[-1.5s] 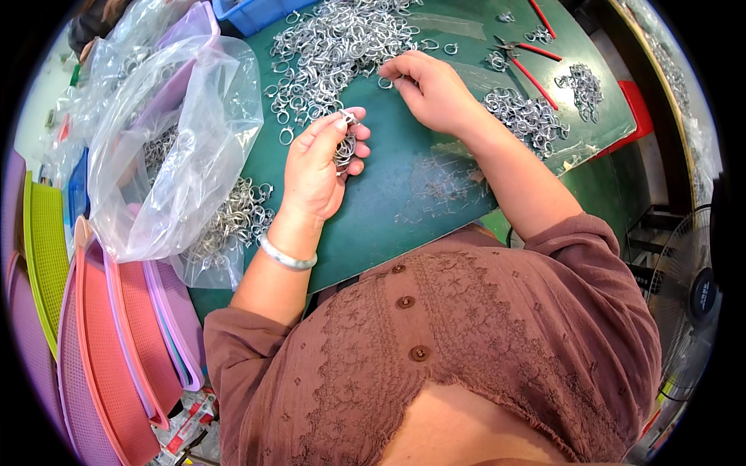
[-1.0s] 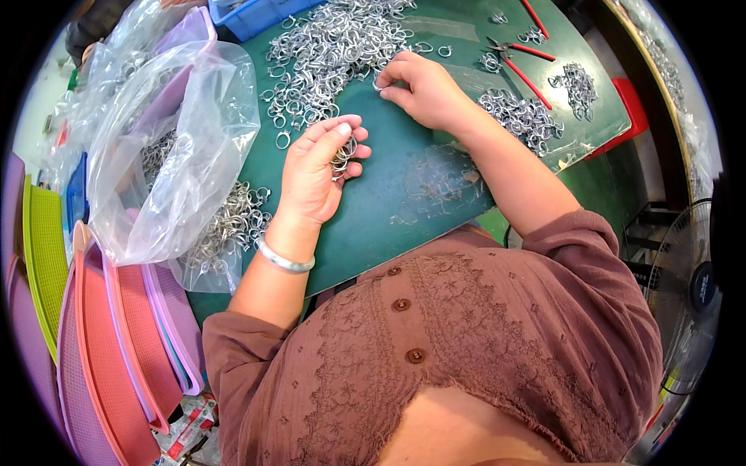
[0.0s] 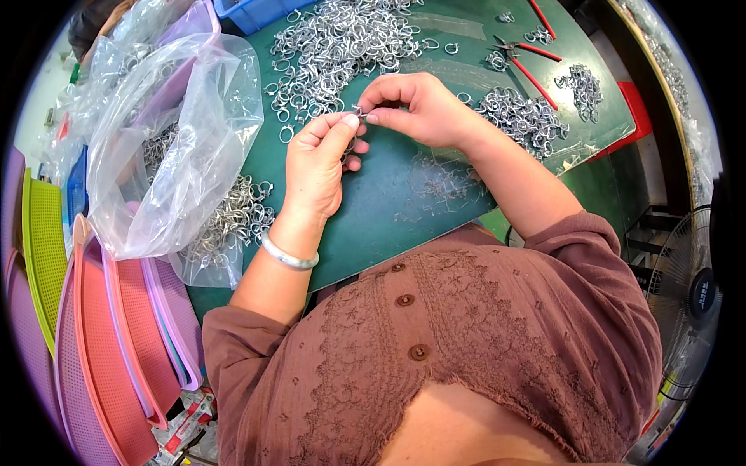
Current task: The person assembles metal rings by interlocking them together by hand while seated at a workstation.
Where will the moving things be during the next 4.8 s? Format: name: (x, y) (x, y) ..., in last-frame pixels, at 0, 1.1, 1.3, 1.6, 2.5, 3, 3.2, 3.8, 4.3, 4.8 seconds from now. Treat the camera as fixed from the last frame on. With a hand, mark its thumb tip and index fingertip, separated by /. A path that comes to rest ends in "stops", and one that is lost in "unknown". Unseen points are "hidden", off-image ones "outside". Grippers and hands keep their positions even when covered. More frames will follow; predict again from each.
bunch of silver metal rings: (350, 149) (338, 146) (337, 144) (341, 150) (347, 149) (331, 142) (330, 140) (336, 142) (340, 143) (333, 132)
silver metal ring: hidden (387, 69) (385, 79) (380, 98) (362, 114) (364, 112) (364, 112) (365, 118) (346, 111) hidden
left hand: (350, 119)/(356, 118) (327, 118)/(351, 102) (329, 117)/(348, 107) (343, 123)/(354, 112) (354, 121)/(357, 121) (361, 129)/(361, 119) (360, 126)/(360, 116) (350, 118)/(357, 116) (334, 116)/(355, 115) (318, 109)/(344, 105)
right hand: (373, 119)/(365, 110) (400, 70)/(387, 62) (397, 80)/(387, 71) (392, 98)/(385, 90) (381, 121)/(374, 118) (373, 114)/(368, 108) (374, 113)/(368, 106) (372, 113)/(366, 106) (378, 95)/(370, 91) (387, 85)/(385, 81)

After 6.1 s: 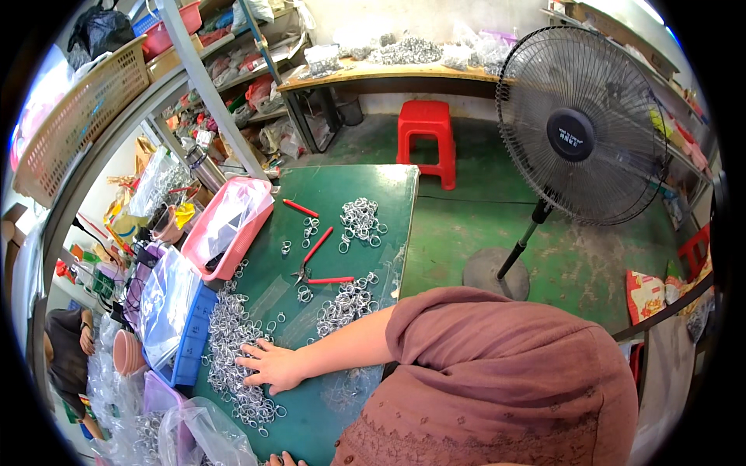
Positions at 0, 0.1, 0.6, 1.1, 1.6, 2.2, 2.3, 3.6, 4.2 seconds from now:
left hand: (301, 462)/(285, 455) (301, 463)/(284, 455) (305, 464)/(285, 454) (303, 431)/(280, 422) (298, 411)/(270, 402) (281, 406)/(269, 399) (279, 404)/(268, 398) (266, 399)/(272, 396) (266, 400)/(271, 398)
right hand: (276, 393)/(245, 382) (276, 392)/(248, 382) (274, 395)/(247, 389) (286, 370)/(275, 370) (286, 356)/(277, 358) (280, 385)/(270, 380) (279, 387)/(269, 382) (281, 398)/(270, 390) (276, 399)/(272, 395)

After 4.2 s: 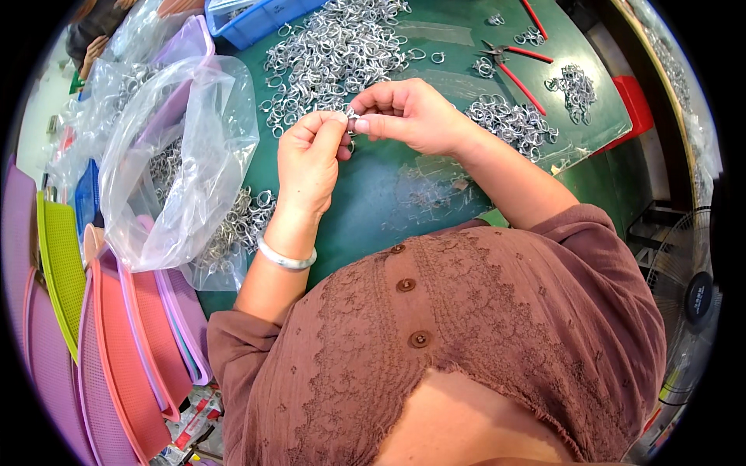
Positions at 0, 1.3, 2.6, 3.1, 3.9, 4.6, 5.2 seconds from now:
small bunch of silver metal rings: (351, 123) (362, 124) (343, 132) (334, 149) hidden hidden hidden
left hand: (341, 117)/(349, 120) (348, 123)/(358, 129) (335, 131)/(352, 124) (325, 134)/(342, 122) (346, 138)/(354, 135) (346, 137)/(354, 134) (345, 131)/(351, 135)
right hand: (359, 125)/(352, 116) (375, 126)/(351, 113) (387, 97)/(375, 90) (375, 117)/(371, 113) (379, 114)/(373, 109) (378, 119)/(371, 113) (366, 129)/(362, 122)

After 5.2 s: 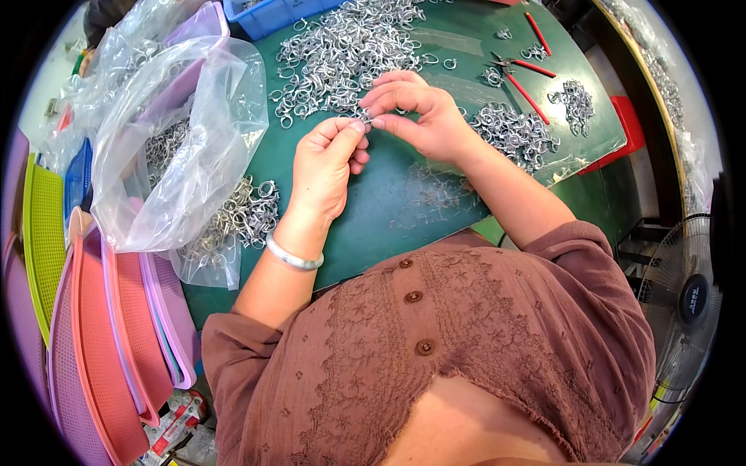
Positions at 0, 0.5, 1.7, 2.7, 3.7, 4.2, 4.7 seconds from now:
small bunch of silver metal rings: hidden hidden (349, 150) hidden (334, 143) (334, 142) (349, 148)
right hand: (380, 123)/(376, 115) (388, 109)/(380, 100) (383, 100)/(379, 92) (375, 128)/(371, 117) (377, 123)/(368, 114) (377, 117)/(369, 111) (383, 110)/(374, 105)

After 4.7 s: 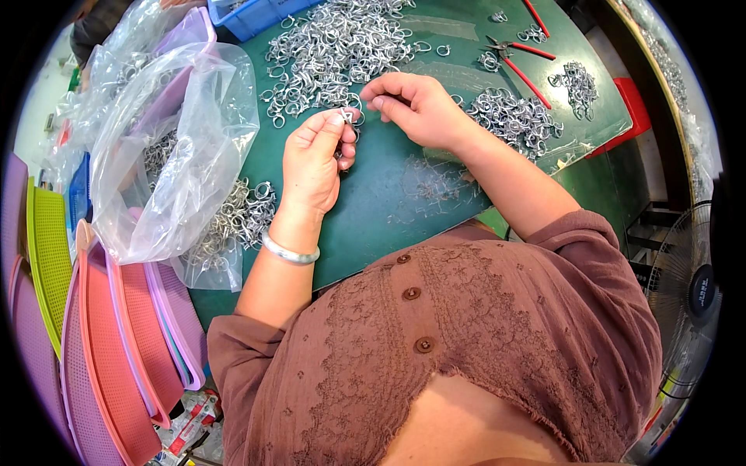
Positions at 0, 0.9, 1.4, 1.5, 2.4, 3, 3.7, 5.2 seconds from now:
small bunch of silver metal rings: (342, 144) (330, 142) (324, 141) (324, 142) (327, 146) (310, 129) (310, 140) (333, 146)
silver metal ring: hidden (344, 164) (344, 164) hidden hidden (342, 164) (347, 154) (343, 112)
left hand: (338, 115)/(355, 115) (338, 123)/(339, 121) (356, 128)/(352, 120) (358, 129)/(353, 119) (326, 114)/(346, 122) (288, 107)/(317, 95) (311, 110)/(320, 113) (331, 115)/(346, 110)
right hand: (375, 103)/(365, 99) (363, 132)/(357, 123) (374, 112)/(357, 87) (375, 113)/(356, 87) (380, 103)/(362, 94) (361, 167)/(348, 156) (360, 153)/(352, 146) (377, 105)/(365, 91)

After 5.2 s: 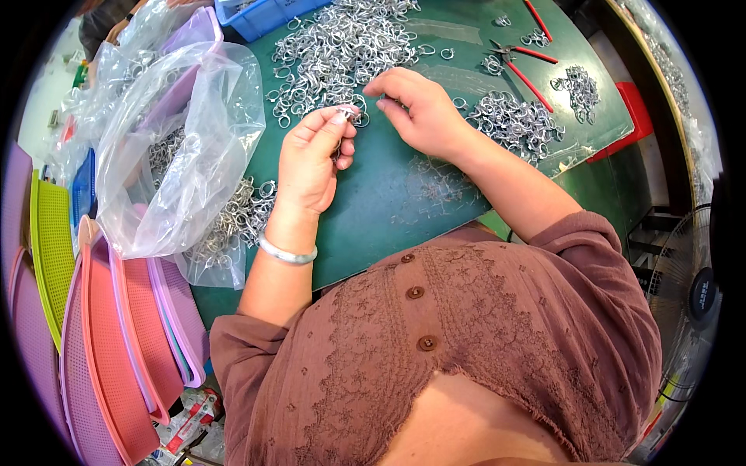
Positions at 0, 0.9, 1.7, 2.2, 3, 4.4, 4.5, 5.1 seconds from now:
small bunch of silver metal rings: (338, 147) hidden hidden hidden (319, 138) hidden hidden (332, 146)
left hand: (336, 116)/(352, 111) (355, 119)/(358, 114) (353, 119)/(359, 126) (343, 115)/(358, 114) (309, 116)/(323, 107) (337, 116)/(347, 118) (339, 116)/(348, 118) (330, 114)/(349, 112)
right hand: (382, 106)/(370, 93) (371, 94)/(369, 99) (375, 108)/(382, 114) (372, 92)/(378, 95) (368, 117)/(365, 110) (365, 123)/(356, 99) (364, 123)/(356, 99) (371, 115)/(360, 93)

